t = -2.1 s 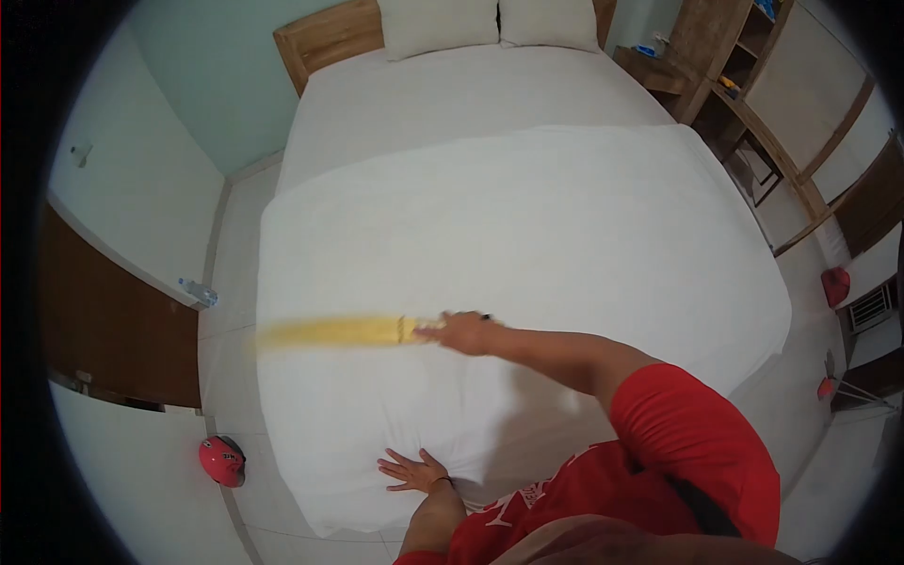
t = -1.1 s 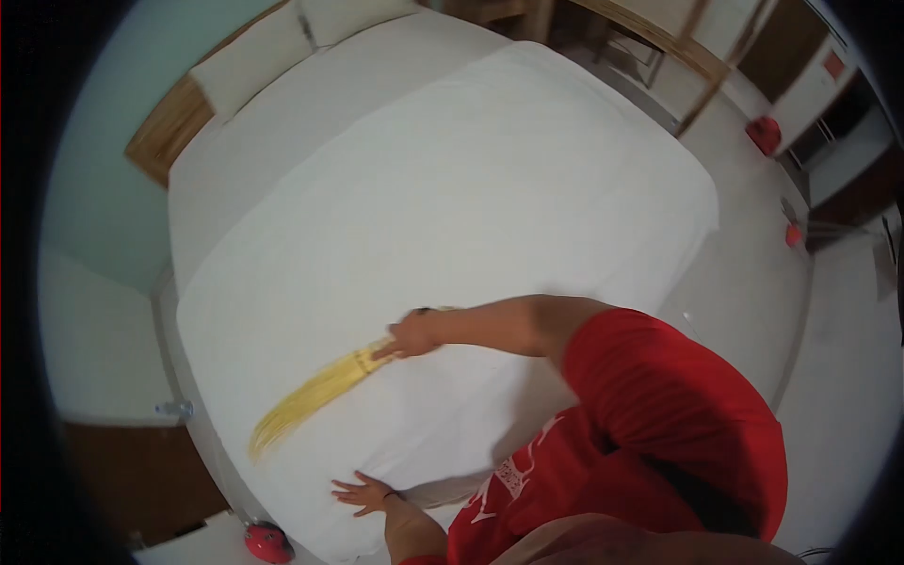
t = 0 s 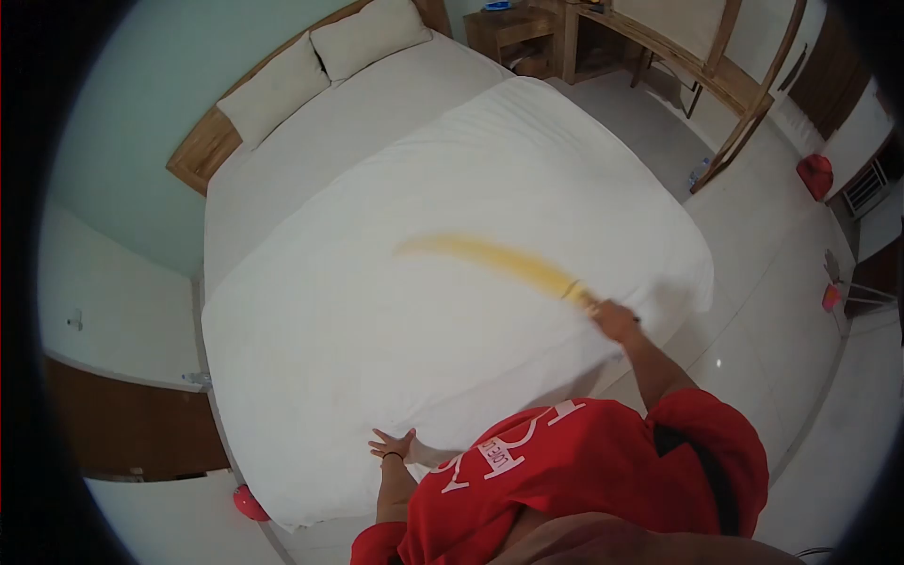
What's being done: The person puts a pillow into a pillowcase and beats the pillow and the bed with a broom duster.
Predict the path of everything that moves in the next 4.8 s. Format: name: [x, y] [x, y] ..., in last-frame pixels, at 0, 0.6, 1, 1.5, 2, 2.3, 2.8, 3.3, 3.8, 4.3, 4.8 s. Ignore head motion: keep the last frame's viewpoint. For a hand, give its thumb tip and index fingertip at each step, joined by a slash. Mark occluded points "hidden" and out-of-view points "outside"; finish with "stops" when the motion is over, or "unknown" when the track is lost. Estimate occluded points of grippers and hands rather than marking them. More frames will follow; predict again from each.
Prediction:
yellow broom duster: [534, 270] [543, 294] [600, 262] [674, 249] [679, 263] [675, 261] [535, 297] [509, 354] [434, 421] [410, 469] [686, 307]
left hand: [416, 431]/[372, 430] [418, 438]/[380, 434] [416, 440]/[378, 434] [414, 440]/[379, 433] [420, 447]/[387, 436] [425, 453]/[394, 441] [419, 461]/[400, 443] [359, 479]/[348, 469] [349, 495]/[330, 481] [342, 502]/[315, 494] [422, 430]/[393, 407]
right hand: [593, 315]/[591, 306] [603, 336]/[601, 313] [634, 324]/[644, 298] [665, 322]/[679, 300] [670, 314]/[687, 295] [662, 311]/[679, 295] [568, 375]/[580, 340] [521, 443]/[530, 410] [500, 477]/[489, 452] [485, 476]/[476, 456] [669, 352]/[679, 344]

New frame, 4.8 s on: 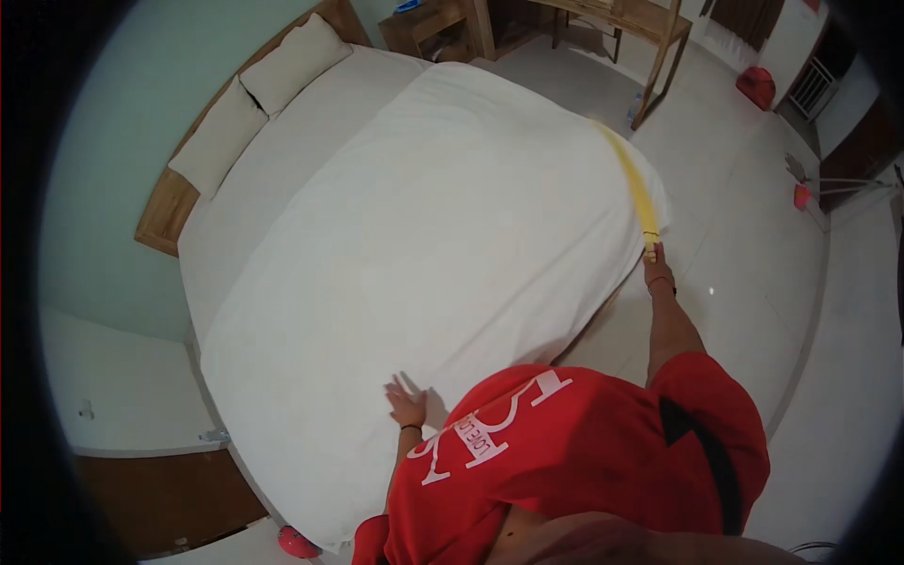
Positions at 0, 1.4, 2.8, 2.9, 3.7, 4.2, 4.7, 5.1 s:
yellow broom duster: [641, 202] [416, 234] [418, 172] stops
white blanket: [424, 261] [424, 261] [424, 261] [424, 261] [293, 343] [304, 321] [308, 301] [425, 221]
left hand: [426, 393]/[393, 378] [457, 373]/[432, 363] [432, 514]/[431, 515] [410, 514]/[409, 517] [358, 474]/[359, 467] [347, 454]/[359, 448] [319, 468]/[321, 474] [346, 420]/[313, 412]
right hand: [642, 252]/[651, 244] [492, 253]/[475, 228] [404, 267]/[402, 253] [373, 320]/[381, 304] [376, 408]/[386, 398] [371, 408]/[381, 400] [353, 409]/[363, 403] [451, 273]/[443, 242]

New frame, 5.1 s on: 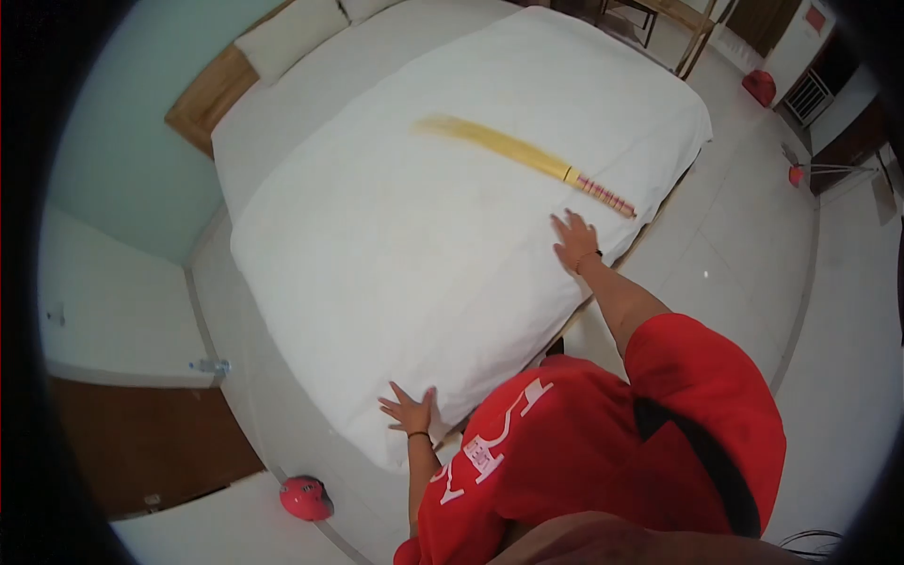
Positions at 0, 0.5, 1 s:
yellow broom duster: [534, 158] [544, 155] [520, 268]
left hand: [433, 394]/[389, 387] [491, 359]/[439, 343] [491, 358]/[440, 341]
right hand: [557, 247]/[555, 219] [615, 215]/[609, 189] [614, 293]/[607, 275]

